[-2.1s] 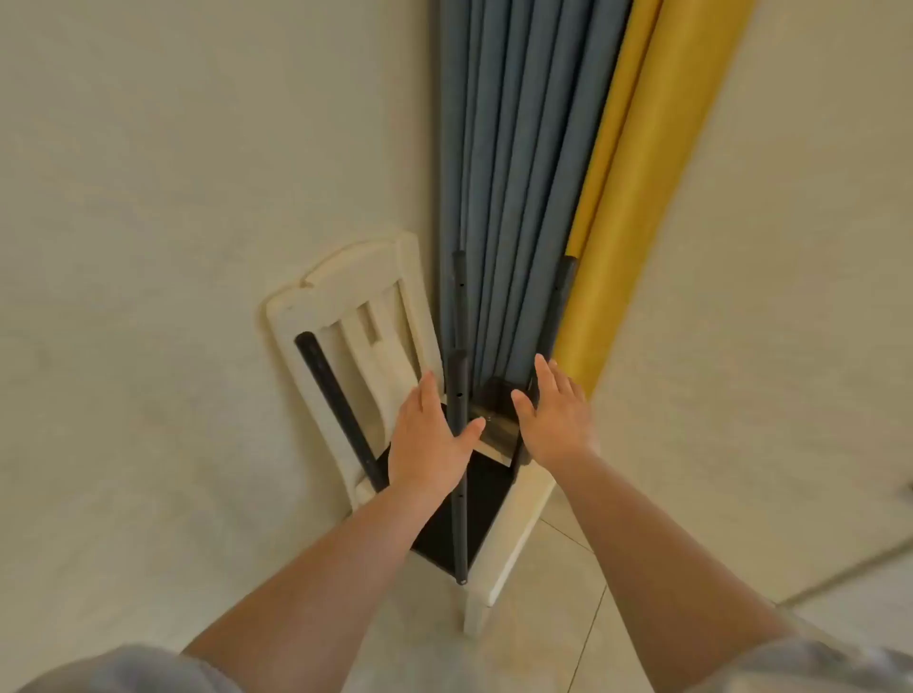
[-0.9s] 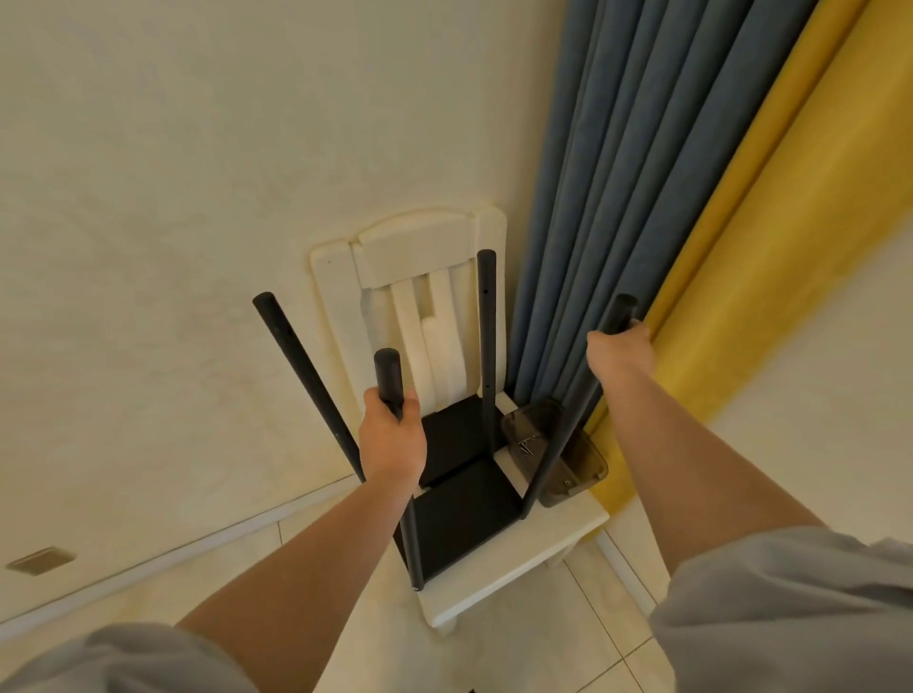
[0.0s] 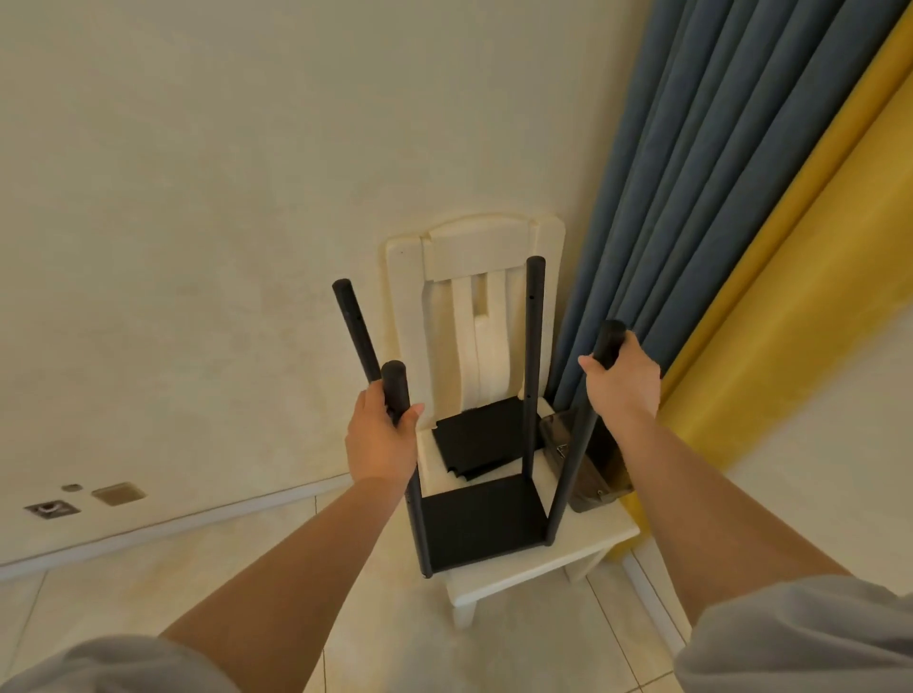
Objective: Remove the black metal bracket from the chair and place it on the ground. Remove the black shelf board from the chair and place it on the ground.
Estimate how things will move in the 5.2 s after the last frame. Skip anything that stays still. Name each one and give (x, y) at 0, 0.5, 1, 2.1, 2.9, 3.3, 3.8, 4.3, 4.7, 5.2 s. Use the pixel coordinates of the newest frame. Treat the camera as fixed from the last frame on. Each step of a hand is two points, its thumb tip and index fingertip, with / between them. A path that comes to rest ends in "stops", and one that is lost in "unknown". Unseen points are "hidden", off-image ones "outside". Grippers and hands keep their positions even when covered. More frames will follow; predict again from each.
black metal rack frame with four poles: (479, 514) (307, 583) (6, 641) outside outside outside outside outside outside hidden
left hand: (416, 398)/(395, 389) (206, 430)/(189, 419) outside outside outside outside outside outside outside (29, 499)/(59, 434)
right hand: (585, 354)/(606, 338) (379, 370)/(412, 358) (136, 432)/(180, 408) outside outside outside outside outside outside (75, 524)/(133, 484)

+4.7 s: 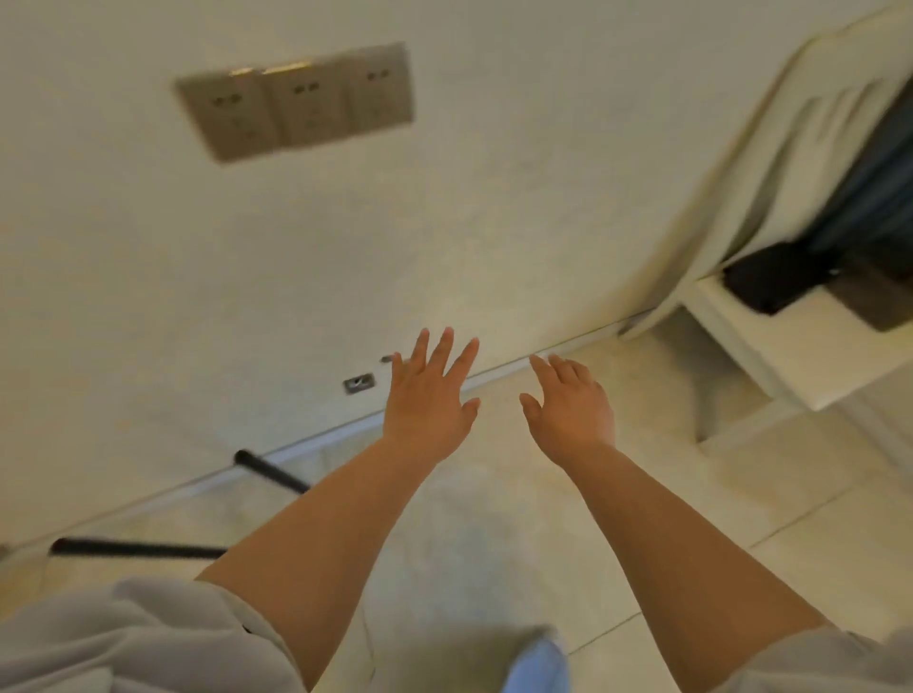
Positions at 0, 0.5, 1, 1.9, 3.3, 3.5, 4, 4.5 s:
stack of black shelf boards: (773, 276) (773, 276) (773, 276) (768, 287) (740, 329) (744, 327) (773, 298) (712, 283)
left hand: (478, 388)/(471, 328) (784, 273)/(793, 211) (879, 201)/(897, 161) (824, 211)/(815, 197) (750, 271)/(740, 274) (752, 264)/(742, 266) (771, 242)/(759, 245) (706, 241)/(699, 236)
right hand: (524, 386)/(535, 345) (835, 290)/(861, 256) outside (853, 230)/(860, 236) (804, 300)/(800, 312) (808, 295)/(806, 308) (853, 261)/(853, 272) (795, 249)/(787, 250)

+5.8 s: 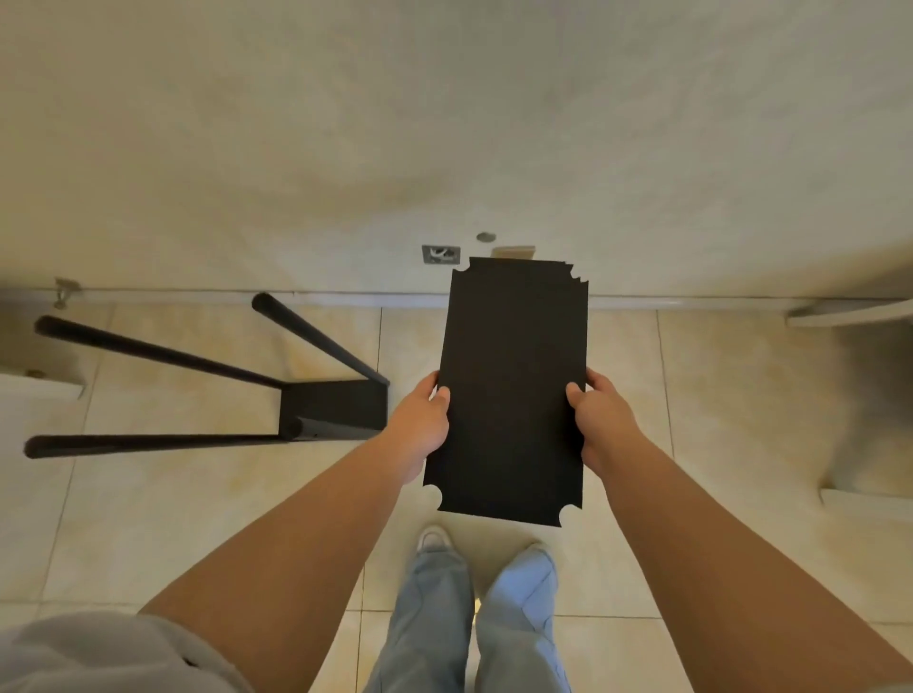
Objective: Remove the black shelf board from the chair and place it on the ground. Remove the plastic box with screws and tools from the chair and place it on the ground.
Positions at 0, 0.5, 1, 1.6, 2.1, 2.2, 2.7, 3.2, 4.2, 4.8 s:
stack of black shelf boards: (509, 389) (469, 395) (461, 403) (460, 410) (461, 422) stops
left hand: (440, 380)/(437, 363) (430, 401)/(425, 389) (431, 408)/(427, 400) (431, 415)/(424, 405) (464, 381)/(449, 356) (476, 376)/(461, 347) (707, 348)/(689, 270) outside outside outside
right hand: (572, 384)/(574, 368) (503, 390)/(505, 375) (488, 398)/(487, 386) (486, 406)/(484, 396) (493, 389)/(502, 367) (508, 384)/(517, 363) (777, 345)/(797, 308) outside outside outside

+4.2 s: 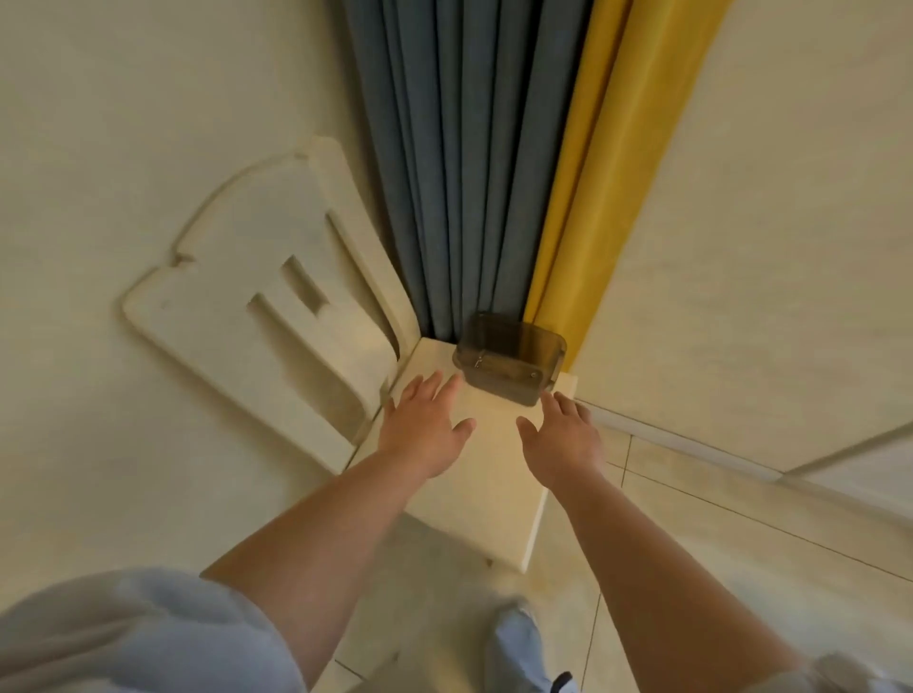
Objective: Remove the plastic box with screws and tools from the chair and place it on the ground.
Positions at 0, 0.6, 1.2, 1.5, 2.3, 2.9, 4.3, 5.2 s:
translucent gray plastic box with screws and tools: (508, 359) (508, 359) (510, 359) (509, 362) (431, 365) (278, 562) outside outside
left hand: (473, 409)/(456, 362) (485, 335)/(472, 314) (461, 346)/(458, 345) (457, 355)/(458, 353) (360, 382)/(361, 377) (166, 631)/(167, 620) outside outside
right hand: (522, 410)/(546, 381) (528, 345)/(543, 331) (544, 365)/(566, 349) (556, 369)/(560, 358) (500, 347)/(497, 343) (378, 509)/(381, 481) outside outside

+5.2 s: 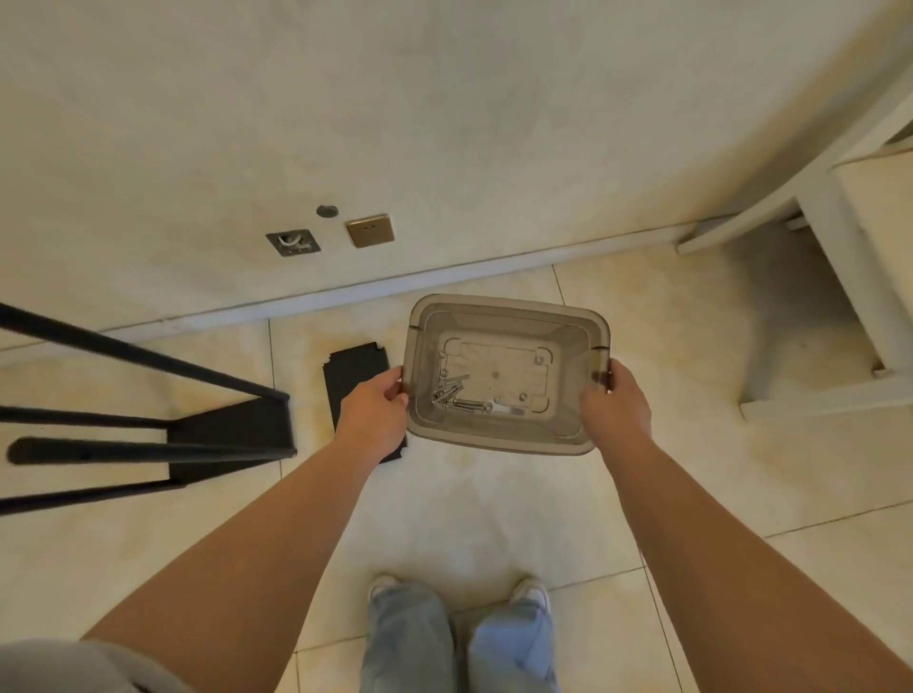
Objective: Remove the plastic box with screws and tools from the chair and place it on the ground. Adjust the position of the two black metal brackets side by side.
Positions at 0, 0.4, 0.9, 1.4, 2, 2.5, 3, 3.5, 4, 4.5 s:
translucent gray plastic box with screws and tools: (505, 374) (477, 350) (473, 366) (499, 375) stops
left hand: (398, 390)/(414, 365) (406, 364)/(415, 350) (419, 381)/(435, 373) (452, 386)/(462, 380) (440, 394)/(429, 381) (352, 433)/(339, 417) (229, 524)/(213, 503) (171, 467)/(106, 459) (188, 443)/(166, 435) (176, 442)/(157, 433)
right hand: (594, 391)/(596, 358) (532, 359)/(541, 336) (513, 371)/(519, 355) (534, 378)/(546, 364) (498, 384)/(508, 358) (402, 411)/(404, 384) (267, 506)/(255, 476) (186, 425)/(183, 397) (136, 364)/(140, 331) (138, 365)/(142, 345)

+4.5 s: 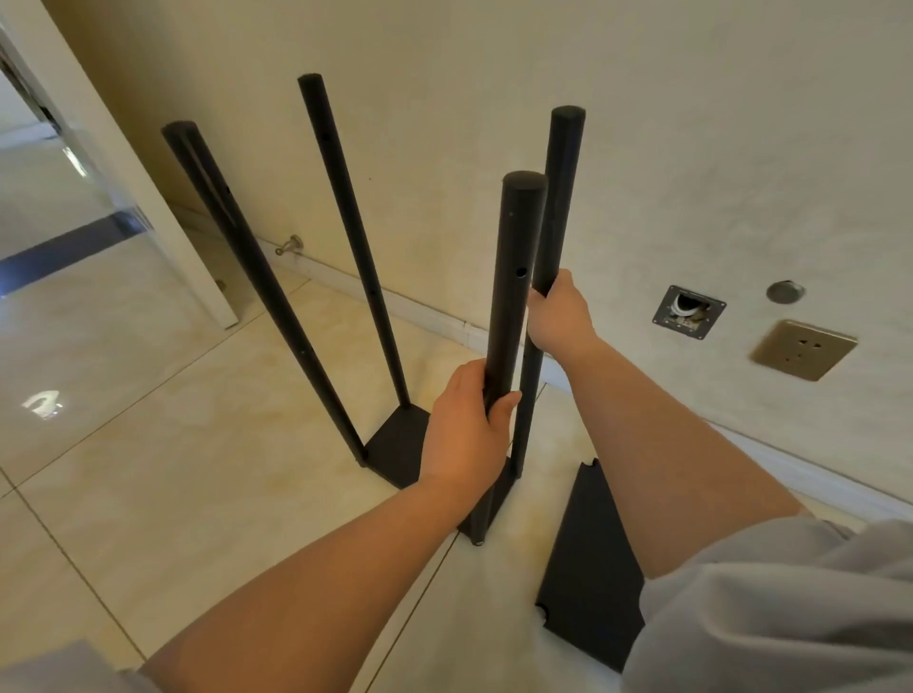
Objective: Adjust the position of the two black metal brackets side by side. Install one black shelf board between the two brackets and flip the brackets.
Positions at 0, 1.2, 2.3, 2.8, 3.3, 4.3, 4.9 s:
black metal rack frame with four poles: (414, 450) (510, 542) (515, 574) (506, 557) stops
stack of black shelf boards: (596, 564) (596, 564) (596, 564) (596, 564) (596, 564) (623, 566) (672, 633)
left hand: (515, 382)/(500, 359) (451, 534)/(443, 498) (448, 660)/(422, 616) (630, 670)/(614, 612) (636, 626)/(612, 594) (601, 590)/(574, 557) (634, 644)/(614, 619)
right hand: (529, 287)/(539, 278) (637, 564)/(670, 528) (600, 673)/(624, 613) outside/(689, 650) (693, 657)/(692, 624) (680, 643)/(686, 633) outside

